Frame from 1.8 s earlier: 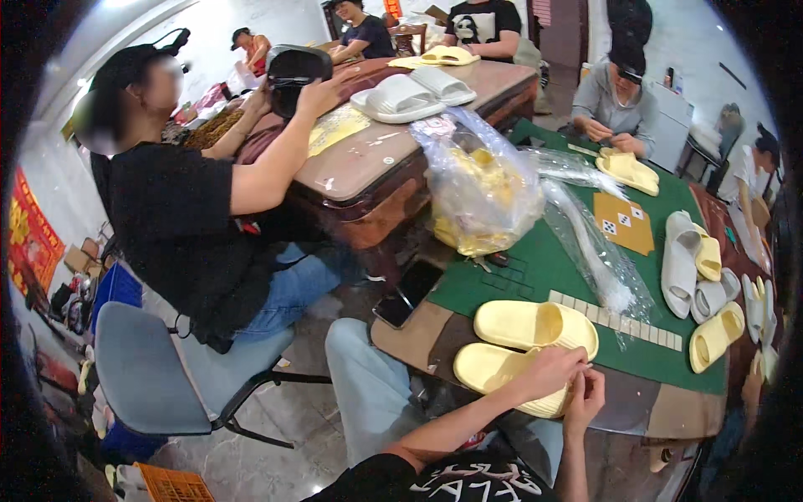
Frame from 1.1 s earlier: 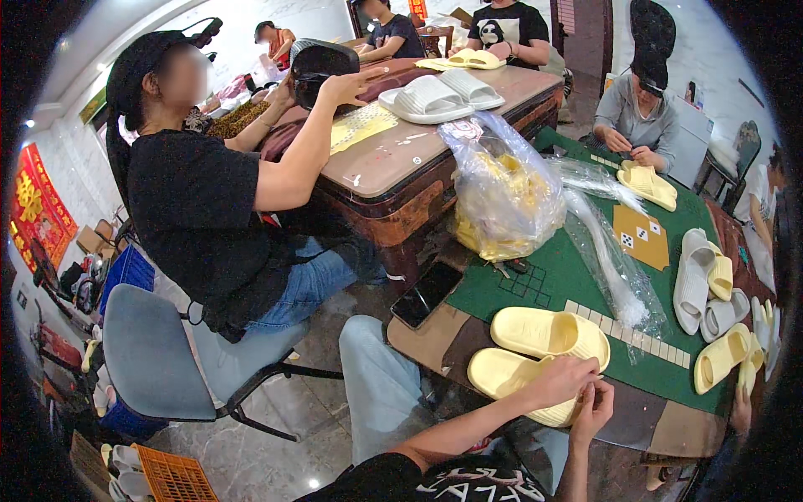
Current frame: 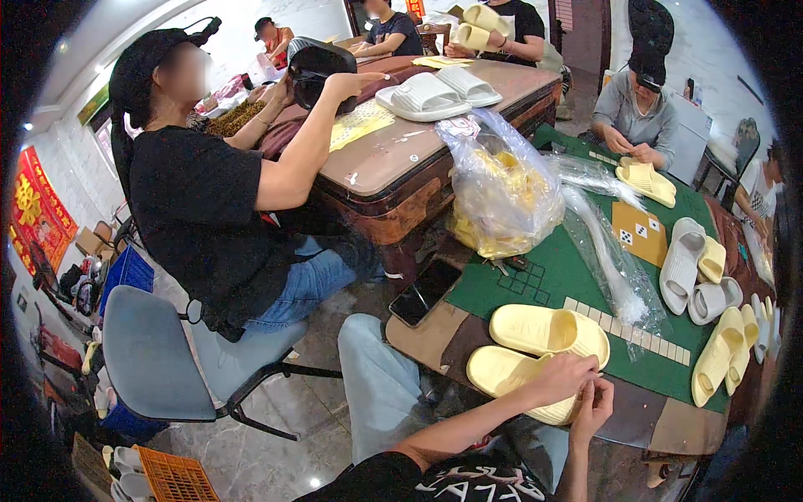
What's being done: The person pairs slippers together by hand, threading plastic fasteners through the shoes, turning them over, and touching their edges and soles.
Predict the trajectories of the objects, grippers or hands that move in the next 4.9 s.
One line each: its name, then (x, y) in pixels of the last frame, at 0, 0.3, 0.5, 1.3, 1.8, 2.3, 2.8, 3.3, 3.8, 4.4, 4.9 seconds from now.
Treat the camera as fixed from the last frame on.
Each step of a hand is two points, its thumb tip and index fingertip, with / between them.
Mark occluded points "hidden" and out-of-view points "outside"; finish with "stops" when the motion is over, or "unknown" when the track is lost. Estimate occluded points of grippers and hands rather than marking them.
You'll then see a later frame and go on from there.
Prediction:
pale yellow slipper: (522, 378) (522, 378) (522, 378) (522, 378) (522, 378) (522, 378) (522, 378) (522, 378) (522, 378) (522, 378) (540, 380)
thin clear plastic fastener: (596, 375) (596, 375) (596, 375) (595, 374) (586, 375) (577, 376) (571, 373) (576, 378) (587, 371) (597, 369) (605, 367)
left hand: (590, 375)/(588, 369) (590, 375)/(589, 369) (590, 375)/(589, 369) (588, 375)/(587, 368) (588, 376)/(586, 370) (582, 371)/(583, 368) (577, 365)/(577, 365) (579, 368)/(579, 364) (587, 363)/(583, 361) (542, 350)/(550, 333) (539, 365)/(558, 341)
right hand: (591, 383)/(590, 383) (591, 382)/(590, 382) (592, 382)/(590, 382) (591, 382)/(591, 382) (585, 383)/(587, 380) (580, 382)/(581, 380) (577, 381)/(579, 381) (577, 384)/(578, 385) (635, 389)/(620, 390) (690, 408)/(691, 407) (688, 411)/(690, 408)

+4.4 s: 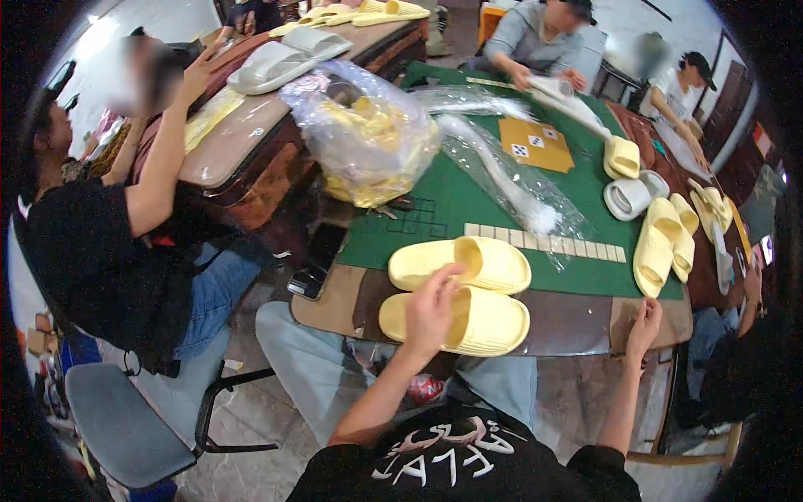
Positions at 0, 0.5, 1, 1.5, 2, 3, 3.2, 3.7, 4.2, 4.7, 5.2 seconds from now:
pale yellow slipper: (454, 321) (463, 316) (468, 314) (466, 313) (466, 313) (468, 314) (469, 314) (466, 314) stops
left hand: (453, 286)/(456, 266) (458, 300)/(470, 271) (459, 297)/(468, 274) (447, 293)/(449, 271) (428, 284)/(430, 280) (450, 289)/(448, 273) (457, 289)/(457, 279) (440, 281)/(442, 274) (419, 277)/(421, 269) (410, 278)/(408, 268) (429, 274)/(422, 258)
right hand: (644, 302)/(645, 301) (642, 305)/(644, 301) (572, 300)/(573, 291) (530, 294)/(534, 285) (527, 306)/(529, 298) (538, 284)/(542, 275) (538, 283)/(541, 273) (525, 298)/(533, 285) (517, 300)/(522, 278) (514, 297)/(522, 269) (513, 297)/(518, 271)

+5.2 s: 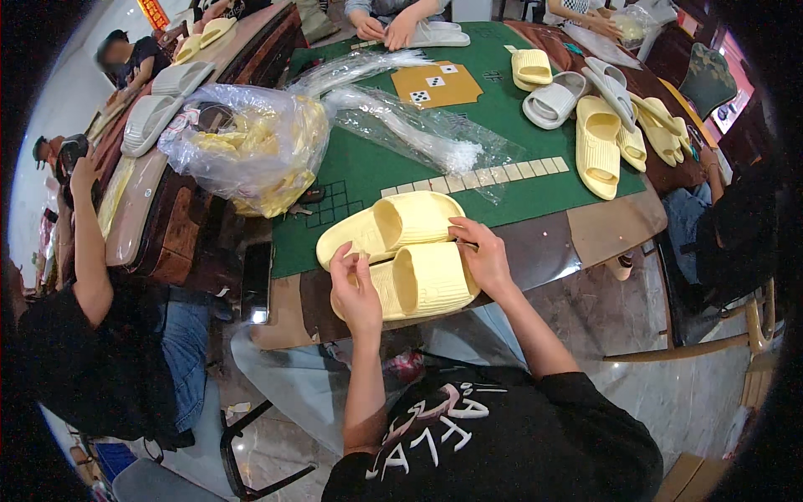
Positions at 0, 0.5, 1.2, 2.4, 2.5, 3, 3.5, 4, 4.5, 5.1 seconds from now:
left hand: (361, 257)/(349, 244) (356, 270)/(348, 247) (391, 265)/(387, 247) (373, 260)/(371, 244) (370, 261)/(368, 246) (375, 261)/(369, 250) (371, 264)/(365, 262) (365, 262)/(359, 263) (365, 263)/(360, 263) (361, 261)/(355, 255)

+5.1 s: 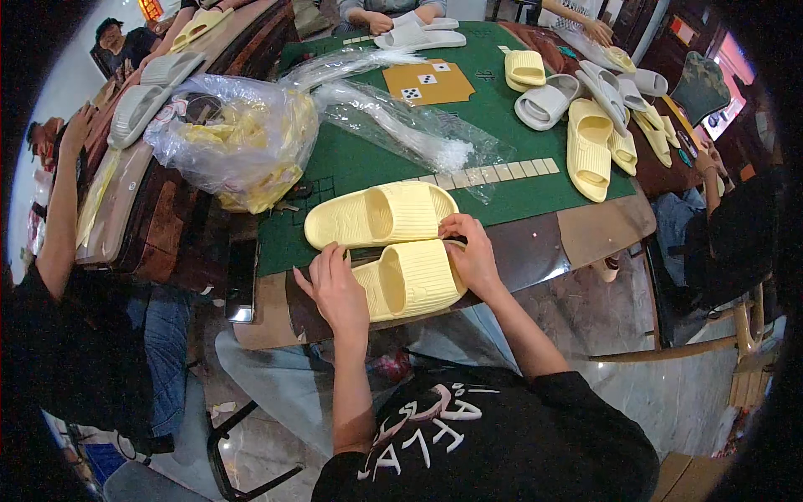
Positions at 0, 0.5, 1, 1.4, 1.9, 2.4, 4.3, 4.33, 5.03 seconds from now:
left hand: (348, 259)/(342, 253) (353, 258)/(346, 262) (361, 262)/(350, 247) (373, 269)/(367, 261) (339, 262)/(334, 252) (368, 270)/(375, 253) (348, 261)/(341, 249) (346, 262)/(337, 248) (339, 254)/(322, 244)

